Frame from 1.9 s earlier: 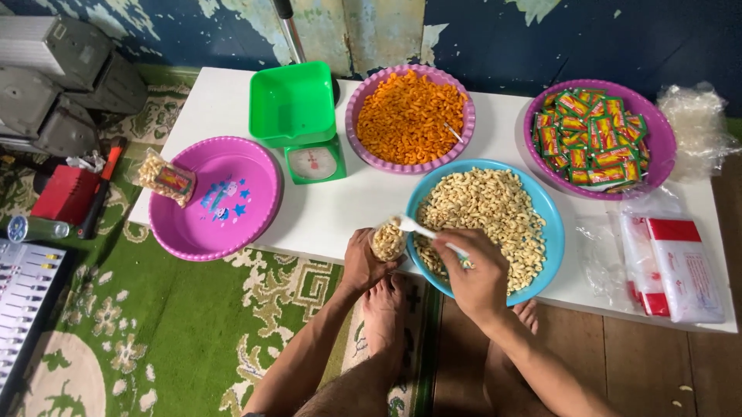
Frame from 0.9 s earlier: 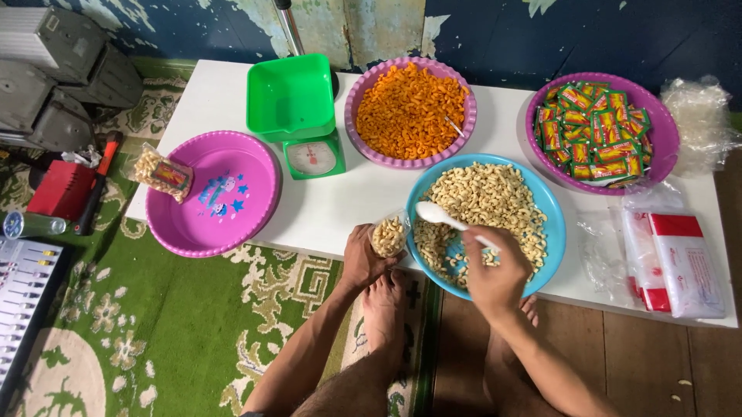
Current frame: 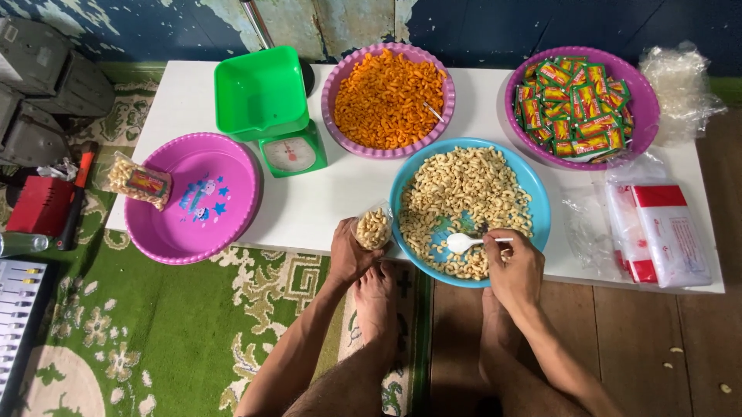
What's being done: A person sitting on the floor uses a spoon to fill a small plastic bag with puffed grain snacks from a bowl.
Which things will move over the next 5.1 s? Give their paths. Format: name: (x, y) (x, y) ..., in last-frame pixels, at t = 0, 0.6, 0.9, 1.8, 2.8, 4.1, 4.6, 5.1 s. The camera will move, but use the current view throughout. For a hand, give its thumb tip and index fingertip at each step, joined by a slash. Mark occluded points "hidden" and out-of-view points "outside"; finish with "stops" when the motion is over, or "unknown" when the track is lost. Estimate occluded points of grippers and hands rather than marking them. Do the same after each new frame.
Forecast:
white plastic spoon: (477, 242) (467, 245) (470, 242) (470, 238) (398, 222) (464, 236) stops
right hand: (486, 240)/(487, 238) (476, 245)/(477, 242) (483, 241)/(484, 238) (487, 236)/(490, 233) (410, 231)/(404, 227) (474, 236)/(475, 233) stops

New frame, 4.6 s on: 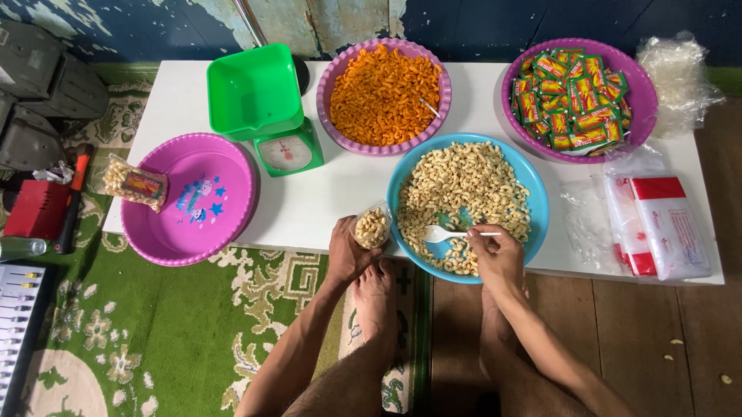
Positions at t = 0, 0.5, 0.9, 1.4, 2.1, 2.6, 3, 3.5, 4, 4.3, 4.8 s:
white plastic spoon: (458, 234) (461, 231) (457, 225) (447, 217) (399, 226) (423, 216) (461, 223) (472, 234) (464, 236) stops
right hand: (471, 233)/(472, 230) (476, 232)/(477, 227) (475, 225)/(478, 221) (469, 218)/(471, 214) (412, 235)/(406, 230) (436, 232)/(436, 227) (472, 226)/(473, 223) (479, 234)/(480, 231) stops

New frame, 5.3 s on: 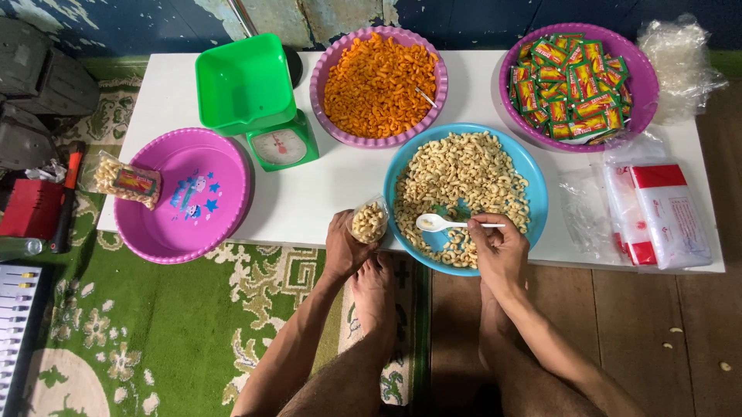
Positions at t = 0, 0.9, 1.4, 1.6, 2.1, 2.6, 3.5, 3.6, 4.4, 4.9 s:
white plastic spoon: (456, 225) (427, 204) (389, 223) (428, 202) (474, 222) (480, 221) (455, 227) stops
right hand: (470, 223)/(473, 219) (445, 207)/(446, 199) (404, 240)/(398, 239) (442, 218)/(438, 214) (484, 220)/(485, 216) (490, 220)/(491, 217) (464, 226)/(466, 223) (467, 226)/(467, 222) (471, 226)/(473, 222) (473, 226)/(475, 221)

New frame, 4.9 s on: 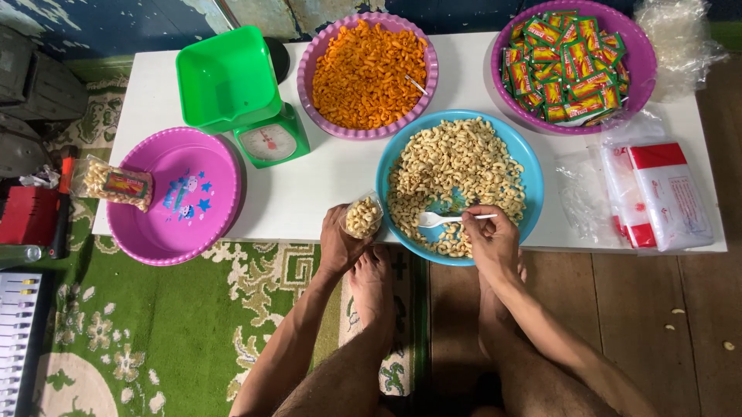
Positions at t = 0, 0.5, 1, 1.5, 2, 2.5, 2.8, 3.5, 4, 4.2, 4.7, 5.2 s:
white plastic spoon: (452, 219) (455, 215) (447, 201) (379, 219) (450, 202) (483, 206) (458, 214) (446, 215) (446, 215) (446, 211) (446, 195) (413, 201)
right hand: (467, 216)/(469, 211) (473, 213)/(476, 209) (469, 205)/(474, 199) (396, 238)/(385, 239) (462, 215)/(462, 210) (497, 209)/(501, 205) (468, 214)/(469, 208) (458, 214)/(454, 209) (462, 212)/(461, 205) (465, 211)/(465, 204) (470, 194)/(469, 188) (429, 206)/(425, 198)

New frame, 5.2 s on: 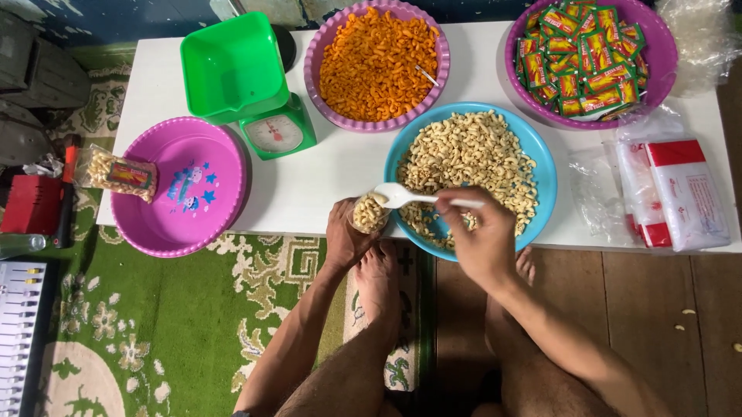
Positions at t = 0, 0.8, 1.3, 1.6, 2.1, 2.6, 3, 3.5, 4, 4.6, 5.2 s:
white plastic spoon: (424, 198) (462, 218) (449, 224) (452, 221) (451, 218) (451, 219) (446, 218) (443, 215) (453, 210) (426, 199) (393, 217)
right hand: (441, 203)/(437, 195) (471, 221)/(471, 217) (458, 228)/(454, 224) (465, 221)/(462, 216) (467, 218)/(467, 212) (468, 218)/(468, 213) (461, 217)/(461, 211) (459, 214)/(458, 208) (474, 208)/(473, 202) (447, 205)/(443, 195) (419, 236)/(402, 236)

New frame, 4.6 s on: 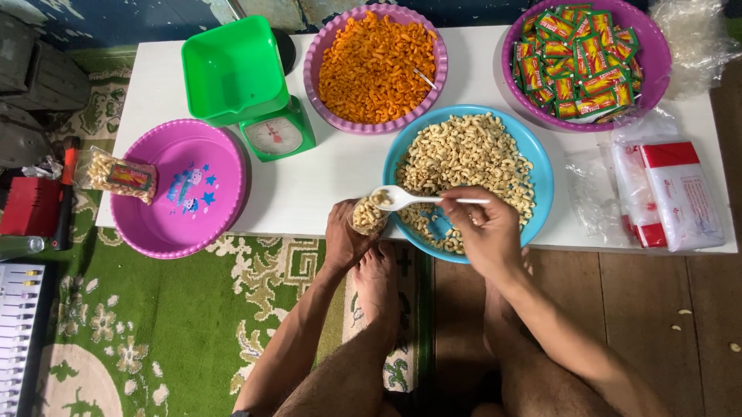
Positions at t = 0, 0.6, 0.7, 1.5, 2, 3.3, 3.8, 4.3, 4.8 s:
white plastic spoon: (425, 199) (393, 217) (396, 218) (466, 201) (475, 212) (463, 213) (465, 203) (436, 195) (398, 213)
right hand: (446, 205)/(442, 195) (418, 236)/(402, 236) (420, 235)/(403, 233) (481, 208)/(486, 203) (487, 213)/(485, 206) (479, 210)/(478, 205) (483, 202)/(481, 197) (457, 198)/(452, 193) (417, 229)/(404, 227)

